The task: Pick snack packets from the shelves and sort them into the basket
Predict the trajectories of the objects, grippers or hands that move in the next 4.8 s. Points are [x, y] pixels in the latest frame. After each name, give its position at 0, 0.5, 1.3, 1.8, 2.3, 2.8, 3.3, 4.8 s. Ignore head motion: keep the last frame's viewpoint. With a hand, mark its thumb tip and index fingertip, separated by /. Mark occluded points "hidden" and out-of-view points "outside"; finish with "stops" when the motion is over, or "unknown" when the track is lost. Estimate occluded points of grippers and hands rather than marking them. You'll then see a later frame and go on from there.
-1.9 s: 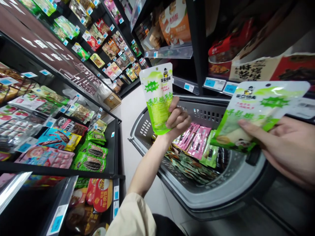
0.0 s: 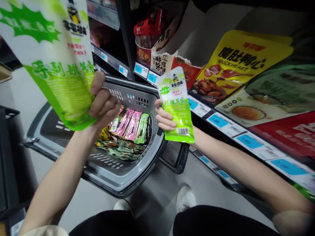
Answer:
green and white bamboo shoot pouch: [57, 62] [101, 68] [97, 70] [99, 70] [132, 72] [143, 101] [148, 107] hidden
green and white bamboo shoot pouch: [176, 105] [179, 106] [177, 107] [178, 106] [167, 103] [154, 99] [152, 106] hidden
left hand: [85, 73]/[90, 93] [95, 82]/[103, 90] [100, 82]/[104, 92] [96, 82]/[104, 93] [122, 77]/[122, 92] [141, 98]/[145, 99] [155, 115]/[156, 100] [120, 80]/[132, 81]
right hand: [161, 94]/[148, 104] [159, 100]/[142, 110] [164, 97]/[144, 106] [161, 96]/[144, 106] unknown

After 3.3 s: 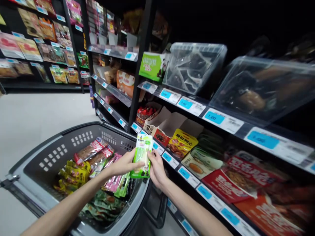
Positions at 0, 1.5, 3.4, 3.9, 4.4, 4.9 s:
green and white bamboo shoot pouch: [141, 156] [168, 22] hidden hidden hidden hidden
green and white bamboo shoot pouch: [143, 156] [170, 19] hidden hidden hidden hidden
pale green shredded chicken packet: hidden hidden hidden hidden [103, 174] [131, 143]
pale green shredded chicken packet: hidden hidden hidden hidden [108, 176] [136, 156]
left hand: [145, 163]/[146, 151] [129, 137]/[133, 137] [112, 126]/[112, 127] unknown
right hand: [148, 152]/[150, 153] [157, 33]/[165, 28] [115, 187]/[119, 179] [87, 206]/[90, 199] [106, 172]/[101, 172] [137, 140]/[139, 140]

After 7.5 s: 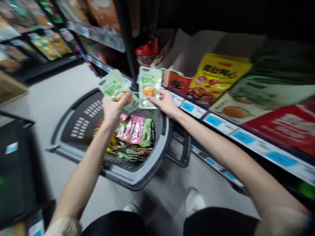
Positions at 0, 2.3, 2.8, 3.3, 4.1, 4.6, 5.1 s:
pale green shredded chicken packet: [119, 92] [88, 102] [93, 101] [127, 100] [141, 102] [138, 96] [151, 96]
pale green shredded chicken packet: [150, 87] [151, 91] [169, 85] [172, 83] [145, 104] [144, 98] [154, 100]
left hand: [132, 93]/[123, 88] [95, 88]/[109, 90] [102, 90]/[110, 91] [119, 89]/[118, 97] [143, 99]/[136, 94] unknown
right hand: [146, 98]/[146, 94] [151, 90]/[149, 90] [158, 92]/[160, 99] [158, 95]/[155, 98] [145, 96]/[155, 100] [146, 101]/[146, 90] [155, 115]/[155, 106]

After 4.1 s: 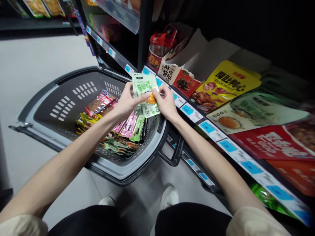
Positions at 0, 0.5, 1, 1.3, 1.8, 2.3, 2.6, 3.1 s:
pale green shredded chicken packet: [145, 93] [148, 85] [164, 88] hidden outside [279, 86] [276, 88] [258, 102]
pale green shredded chicken packet: [149, 96] [153, 89] [166, 93] outside outside [273, 91] [270, 93] [256, 106]
right hand: [151, 88]/[158, 95] [158, 92]/[153, 82] [162, 109]/[162, 101] [310, 103]/[314, 99] [298, 107]/[307, 99] [244, 103]/[251, 97] [282, 89]/outside [252, 103]/[259, 96]

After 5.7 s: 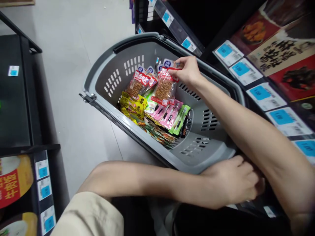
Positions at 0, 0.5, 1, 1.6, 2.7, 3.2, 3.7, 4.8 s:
red and clear crispy bean snack packet: [163, 84] [230, 98] [299, 101] [275, 77] [219, 30] [217, 37] [215, 41] [227, 19]
red and clear crispy bean snack packet: [166, 84] [233, 101] [304, 105] [303, 88] hidden hidden [250, 93] [272, 90]
left hand: [250, 186]/[251, 188] [283, 181]/outside [255, 135]/[244, 122] [276, 105]/[236, 99] [211, 74]/[213, 98] [210, 76]/[213, 99] [208, 75]/[212, 98] [205, 72]/[218, 88]
right hand: [168, 70]/[171, 69] [252, 79]/[259, 66] outside [284, 116]/[266, 108] unknown

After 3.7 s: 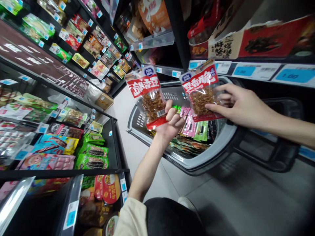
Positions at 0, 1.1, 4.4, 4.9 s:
red and clear crispy bean snack packet: [203, 92] [209, 85] hidden hidden
right hand: [201, 107]/[210, 95] [208, 97]/[219, 89] unknown

